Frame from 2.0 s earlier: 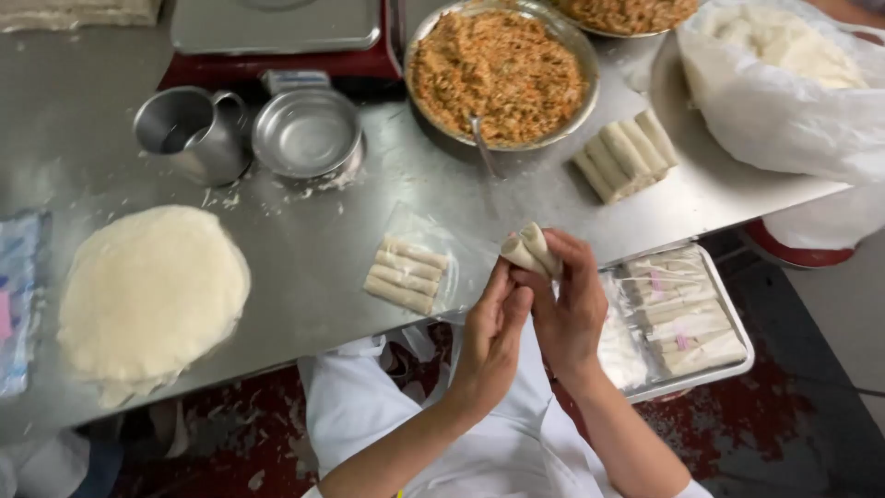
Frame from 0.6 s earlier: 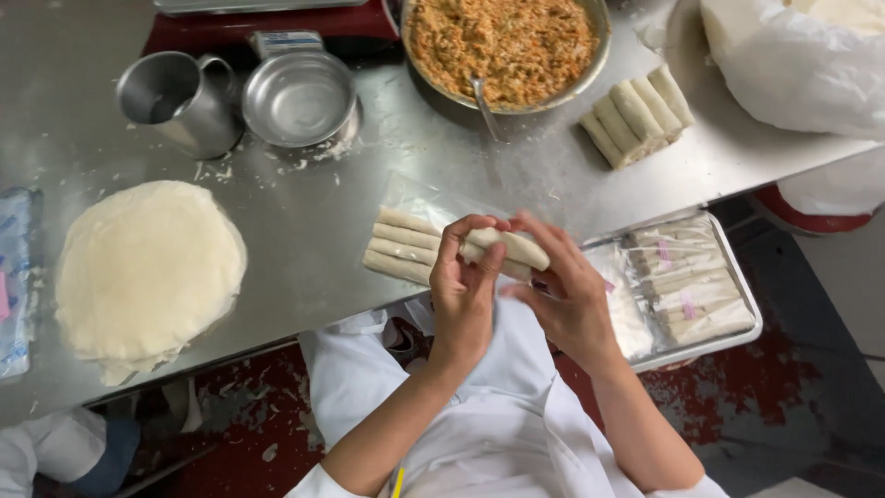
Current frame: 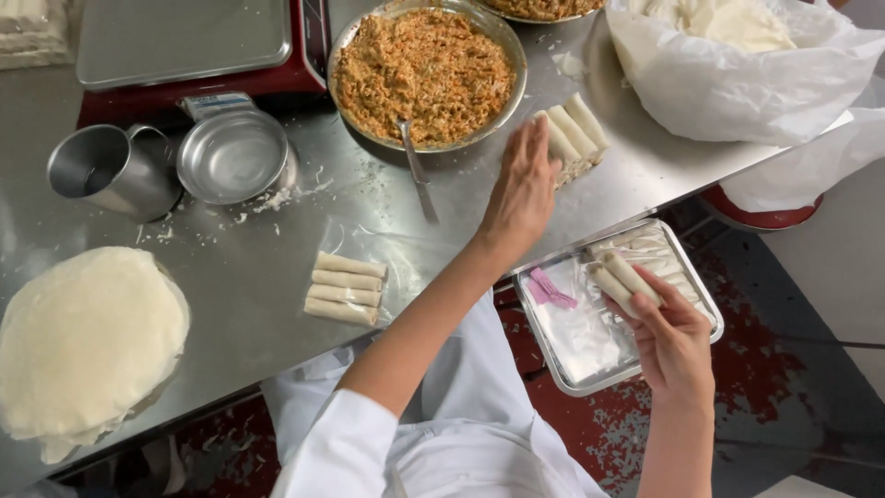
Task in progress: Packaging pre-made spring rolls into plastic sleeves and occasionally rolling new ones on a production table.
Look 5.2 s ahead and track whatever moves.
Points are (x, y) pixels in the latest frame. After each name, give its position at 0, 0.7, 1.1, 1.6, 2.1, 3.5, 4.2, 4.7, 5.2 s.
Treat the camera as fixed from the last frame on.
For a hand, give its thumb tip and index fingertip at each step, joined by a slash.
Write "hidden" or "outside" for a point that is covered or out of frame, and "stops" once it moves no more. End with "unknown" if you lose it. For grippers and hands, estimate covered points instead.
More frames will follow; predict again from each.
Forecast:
pair of spring rolls: (625, 282) (648, 244) (570, 177) (444, 238) (394, 266) (339, 301) (370, 354) (365, 334) (366, 340)
single spring roll: hidden (551, 130) (521, 197) (411, 261) (362, 297) (351, 318) (386, 374) (492, 163) (500, 173)
left hand: (559, 163)/(546, 122) (565, 126)/(549, 101) (523, 190)/(520, 159) (420, 272)/(376, 228) (315, 287)/(317, 274) (322, 328)/(286, 276) (333, 362)/(351, 316) (336, 312)/(352, 305) (320, 341)/(340, 326)
right hand: (633, 296)/(635, 268) (659, 258)/(668, 229) (579, 198)/(597, 168) (450, 263)/(461, 226) (401, 287)/(404, 248) (353, 316)/(359, 274) (399, 364)/(389, 331) (473, 190)/(488, 177) (399, 348)/(393, 313)

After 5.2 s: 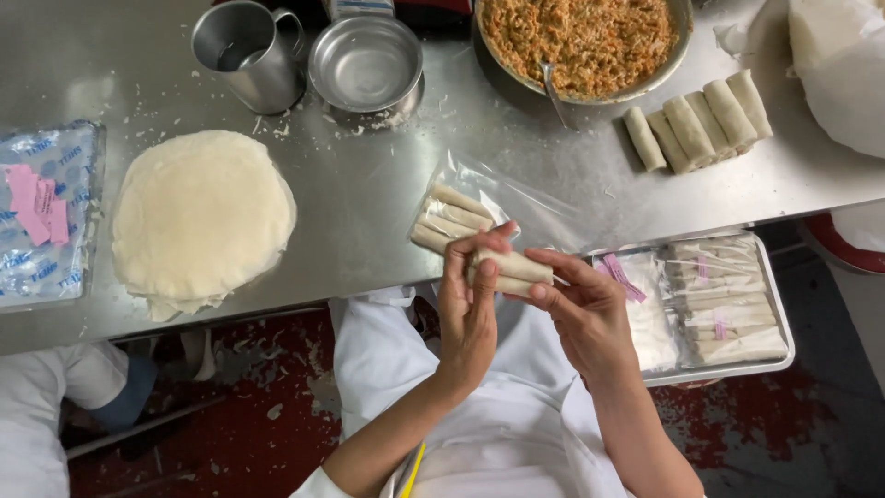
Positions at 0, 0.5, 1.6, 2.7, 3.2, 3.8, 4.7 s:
clear plastic sleeve of spring rolls: (484, 214) (484, 214) (490, 223) (466, 216) (486, 217) (484, 218) (471, 198)
pair of spring rolls: (513, 273) (514, 299) (637, 291) (688, 227) (553, 300) (550, 277) (607, 254)
left hand: (488, 260)/(501, 252) (482, 285)/(491, 270) (576, 236)/(573, 250) (431, 259)/(434, 188) (465, 203)/(467, 187) (475, 215)/(488, 202) (590, 199)/(600, 215)
right hand: (536, 290)/(530, 255) (541, 377)/(562, 258) (654, 310)/(658, 284) (721, 256)/(720, 226) (570, 284)/(517, 235) (557, 260)/(502, 212) (639, 264)/(625, 239)

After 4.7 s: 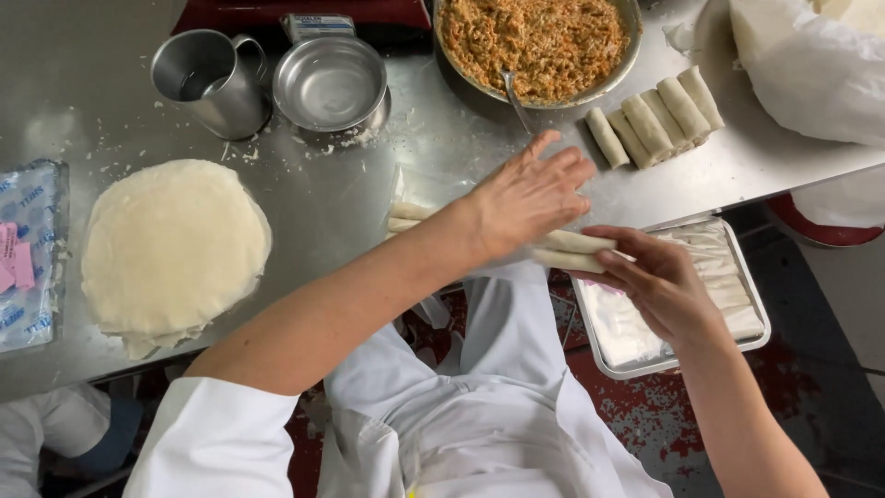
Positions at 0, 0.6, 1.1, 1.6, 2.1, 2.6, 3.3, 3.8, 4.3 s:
clear plastic sleeve of spring rolls: (436, 208) (457, 227) (451, 226) (439, 244) (426, 235) (415, 227) (440, 236) stops
pair of spring rolls: (574, 250) (489, 198) (494, 207) (442, 215) (412, 208) (391, 202) (415, 206) stops
left hand: (552, 199)/(563, 213) (445, 271)/(422, 208) (477, 205)/(477, 175) (515, 188)/(518, 186) (483, 185)/(490, 188) (455, 213)/(461, 184) (415, 256)/(401, 221) (400, 249)/(371, 201) (410, 250)/(391, 213)
right hand: (605, 258)/(590, 235) (514, 210)/(503, 184) (488, 217)/(467, 184) (497, 217)/(494, 219) (482, 211)/(482, 223) (491, 250)/(456, 190) (460, 238)/(451, 204) (446, 230)/(446, 226) (460, 240)/(450, 239)

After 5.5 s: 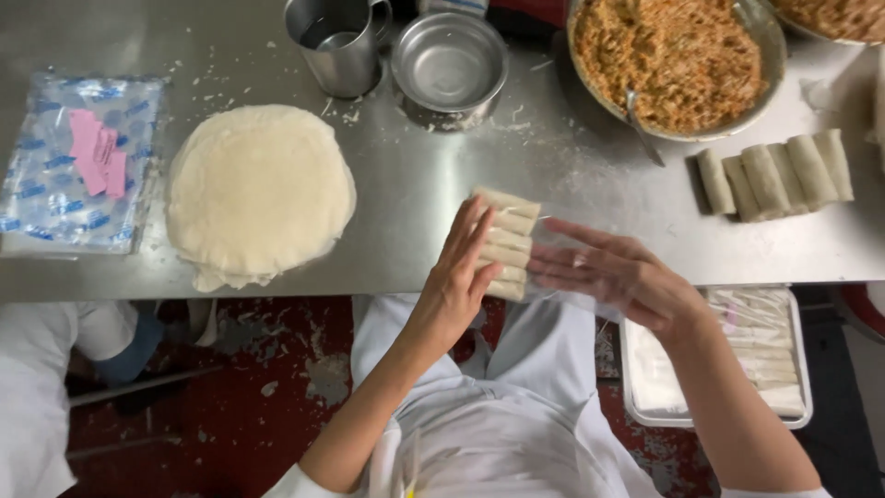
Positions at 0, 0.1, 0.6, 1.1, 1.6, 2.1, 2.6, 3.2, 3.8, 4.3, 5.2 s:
clear plastic sleeve of spring rolls: (523, 250) (517, 252) (501, 247) (492, 250) stops
pair of spring rolls: (507, 212) (503, 216) (474, 215) stops
single spring roll: (715, 181) (715, 181) (715, 181) (702, 186) (642, 291) (559, 292) (617, 266) (580, 286) (457, 317) (464, 334) (566, 291)
bunch of spring rolls: hidden hidden hidden hidden hidden (839, 151) (655, 268) (608, 288) (493, 315) (502, 334) (606, 293)
left hand: (498, 260)/(492, 204) (497, 263)/(486, 209) (547, 306)/(551, 242) (639, 326)/(662, 281) (685, 298)/(686, 267) (594, 293)/(593, 268) (647, 276)/(646, 245) (612, 308)/(602, 265) (496, 324)/(497, 298) (502, 339)/(510, 316) (605, 311)/(613, 265)
right hand: (578, 259)/(547, 223) (579, 254)/(547, 217) (673, 266)/(624, 240) (719, 185)/(734, 179) (747, 263)/(718, 268) (806, 179)/(828, 166) (650, 271)/(666, 244) (605, 316)/(625, 278) outside (820, 153)/(849, 160) (616, 309)/(630, 282)

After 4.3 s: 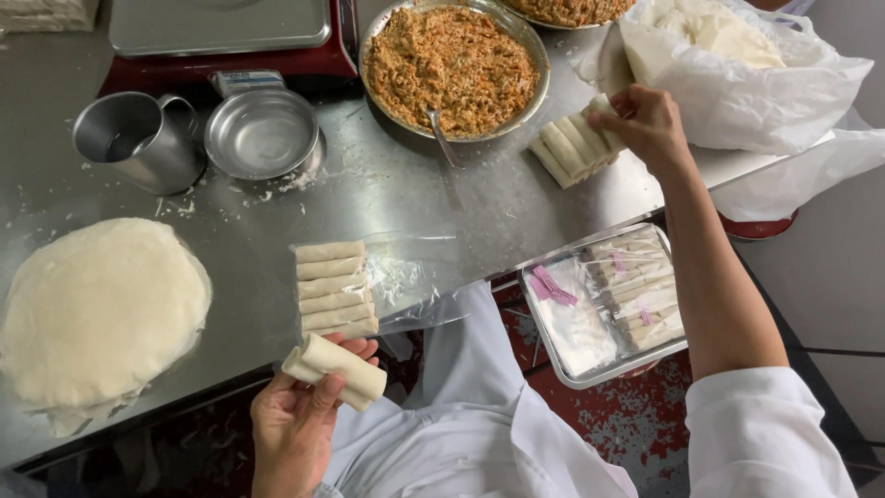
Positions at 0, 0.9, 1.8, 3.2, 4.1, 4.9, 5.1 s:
single spring roll: (321, 379) (391, 314) hidden hidden hidden hidden hidden
bunch of spring rolls: (340, 368) (407, 305) (353, 295) (456, 251) (365, 305) (398, 292) (386, 287)
left hand: (335, 373)/(350, 348) (423, 313)/(413, 272) (362, 287)/(340, 254) (428, 229)/(437, 230) (375, 334)/(336, 284) (401, 314)/(375, 267) (415, 315)/(384, 263)
right hand: (590, 120)/(612, 119) (436, 308)/(432, 282) (394, 302)/(387, 255) (485, 260)/(479, 233) (408, 300)/(386, 275) (426, 272)/(421, 263) (448, 248)/(440, 245)

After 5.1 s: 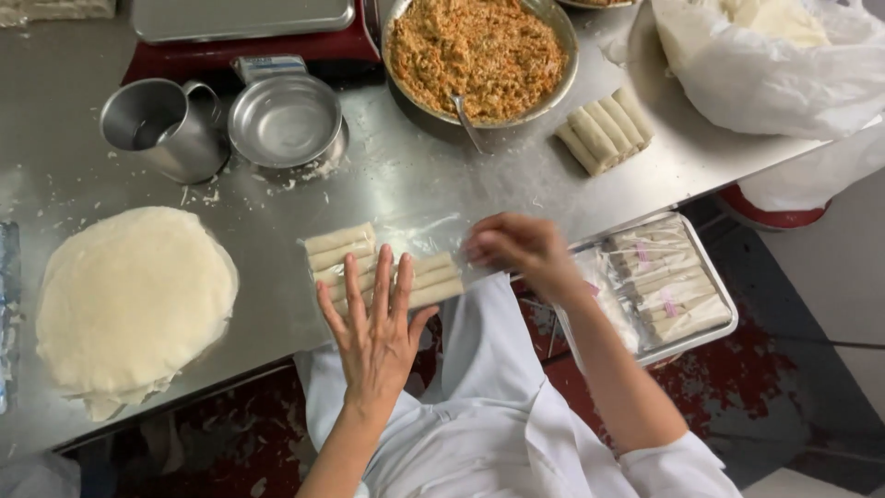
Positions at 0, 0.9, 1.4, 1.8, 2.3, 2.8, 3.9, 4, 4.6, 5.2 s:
pair of spring rolls: hidden (523, 209) (513, 204) (532, 221) (495, 248) (493, 250) (495, 256) (488, 259) (412, 288) (427, 267)
left hand: (440, 306)/(408, 253) (532, 196)/(535, 183) (515, 192)/(519, 173) (542, 224)/(535, 192) (493, 252)/(455, 200) (501, 252)/(487, 210) (509, 269)/(503, 245) (507, 267)/(502, 249) (410, 276)/(398, 236) (426, 262)/(423, 226)
right hand: (473, 238)/(463, 235) (573, 135)/(574, 120) (563, 142)/(563, 104) (545, 218)/(542, 198) (518, 267)/(520, 217) (502, 257)/(496, 237) (515, 272)/(509, 231) (507, 279)/(504, 240) (627, 113)/(623, 103) (620, 110)/(630, 88)

